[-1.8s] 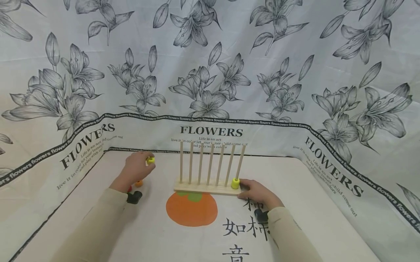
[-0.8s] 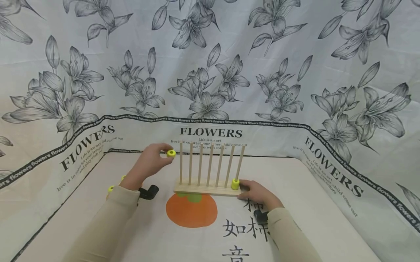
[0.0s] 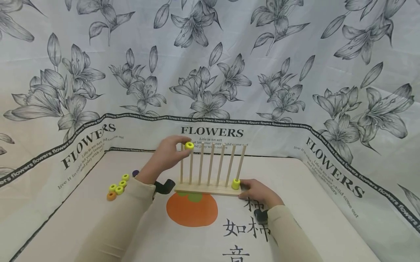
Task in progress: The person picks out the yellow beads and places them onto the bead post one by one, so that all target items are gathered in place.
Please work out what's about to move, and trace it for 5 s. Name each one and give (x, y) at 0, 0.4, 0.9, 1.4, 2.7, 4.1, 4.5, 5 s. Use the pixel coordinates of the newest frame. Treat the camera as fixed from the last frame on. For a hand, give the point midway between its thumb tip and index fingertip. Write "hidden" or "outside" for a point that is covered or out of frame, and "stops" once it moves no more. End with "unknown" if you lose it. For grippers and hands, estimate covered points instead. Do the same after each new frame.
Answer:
yellow bead: (190, 146) (201, 144) (215, 142) (223, 139) (241, 142) (237, 178) stops
left hand: (198, 146) (209, 144) (223, 142) (232, 141) (249, 142) (251, 145) (247, 144) (236, 143)

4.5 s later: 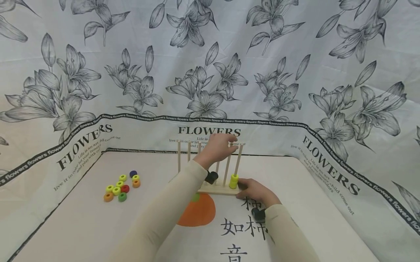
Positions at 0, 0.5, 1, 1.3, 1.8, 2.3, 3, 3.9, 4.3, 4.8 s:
left hand: (244, 143) (233, 142) (217, 141) (203, 141) (178, 143) (161, 154) (151, 166) (144, 176) stops

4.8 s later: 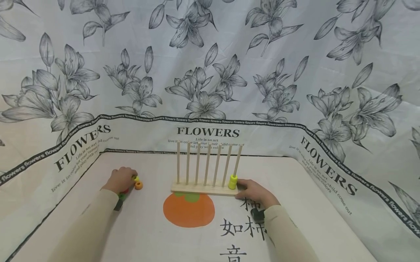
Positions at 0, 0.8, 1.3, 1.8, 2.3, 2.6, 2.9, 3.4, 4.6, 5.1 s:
yellow bead: (137, 179) (140, 168) (149, 161) (156, 154) (166, 147) (174, 145) (182, 141) (198, 138) (223, 138) (232, 140)
left hand: (144, 178) (150, 168) (158, 161) (164, 156) (174, 149) (183, 145) (191, 141) (206, 139) (231, 140) (239, 141)

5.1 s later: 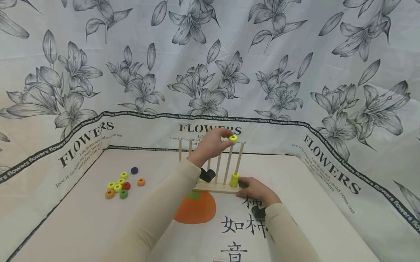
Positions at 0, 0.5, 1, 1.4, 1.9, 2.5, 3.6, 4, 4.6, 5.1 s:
yellow bead: (234, 138) (240, 139) (243, 140) (243, 141) (243, 143) (236, 172) stops
left hand: (240, 139) (247, 139) (249, 140) (250, 141) (249, 142) (247, 142) (208, 136) (189, 138) (165, 145) (152, 151)

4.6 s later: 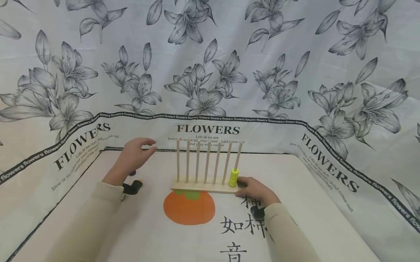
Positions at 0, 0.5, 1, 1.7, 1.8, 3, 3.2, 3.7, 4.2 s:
yellow bead: (108, 188) (108, 188) (108, 188) (108, 188) (108, 188) (108, 186) (108, 185) (110, 185) (111, 179)
left hand: (163, 146) (149, 153) (137, 159) (125, 174) (124, 175) (118, 187) (118, 187) (117, 186) (122, 180)

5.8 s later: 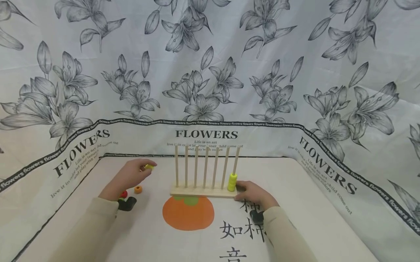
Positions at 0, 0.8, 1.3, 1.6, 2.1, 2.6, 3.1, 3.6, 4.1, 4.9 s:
yellow bead: (149, 167) (177, 154) (190, 149) (197, 145) (212, 141) (223, 142) (232, 143) (237, 143) (238, 144) (233, 172)
left hand: (161, 168) (186, 155) (199, 150) (207, 146) (220, 143) (231, 143) (240, 144) (246, 144) (247, 146) (243, 145)

